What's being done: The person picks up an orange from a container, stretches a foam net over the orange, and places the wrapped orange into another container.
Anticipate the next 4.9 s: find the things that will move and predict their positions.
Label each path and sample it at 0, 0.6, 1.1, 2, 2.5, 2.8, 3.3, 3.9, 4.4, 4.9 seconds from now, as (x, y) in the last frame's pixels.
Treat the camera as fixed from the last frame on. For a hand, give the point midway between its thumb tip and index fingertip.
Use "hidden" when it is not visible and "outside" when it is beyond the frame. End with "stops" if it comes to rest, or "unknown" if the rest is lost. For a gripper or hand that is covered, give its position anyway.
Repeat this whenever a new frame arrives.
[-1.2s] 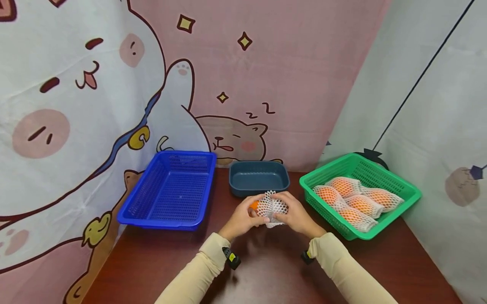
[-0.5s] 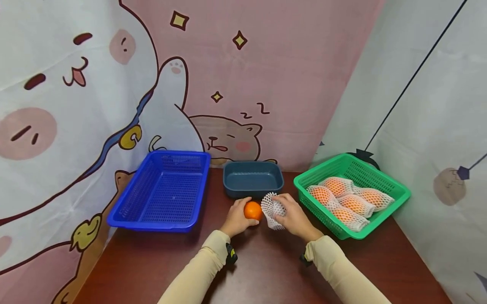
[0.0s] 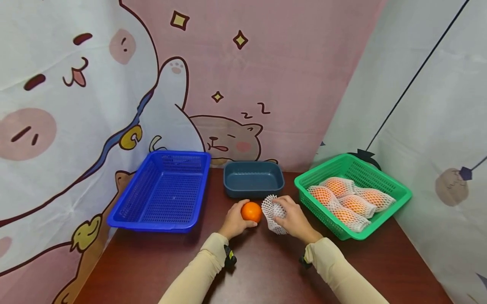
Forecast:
orange: (251, 212) (252, 198) (263, 204) (259, 212) (252, 208) (254, 207) (247, 203) (253, 202) (254, 202) (263, 217)
white foam net: (273, 214) (271, 216) (270, 224) (269, 207) (266, 203) (260, 203) (253, 198) (255, 201) (253, 203) (260, 217)
left hand: (258, 211) (256, 196) (268, 203) (263, 210) (259, 207) (256, 204) (254, 201) (253, 200) (250, 204) (260, 212)
right hand: (277, 210) (274, 212) (271, 209) (276, 206) (269, 212) (274, 207) (266, 214) (264, 218) (264, 218) (268, 215)

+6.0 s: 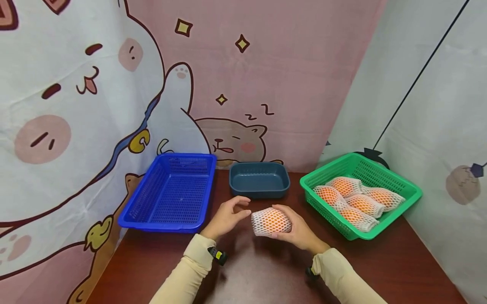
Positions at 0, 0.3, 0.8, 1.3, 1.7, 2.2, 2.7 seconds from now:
orange: (274, 222) (274, 222) (278, 223) (291, 206) (325, 172) (352, 166) (353, 180)
white foam net: (271, 222) (272, 222) (275, 223) (288, 205) (321, 171) (349, 165) (349, 180)
left hand: (256, 207) (241, 196) (220, 199) (216, 203) stops
right hand: (277, 220) (278, 221) (282, 221) (297, 204) (330, 172) (359, 164) (358, 176)

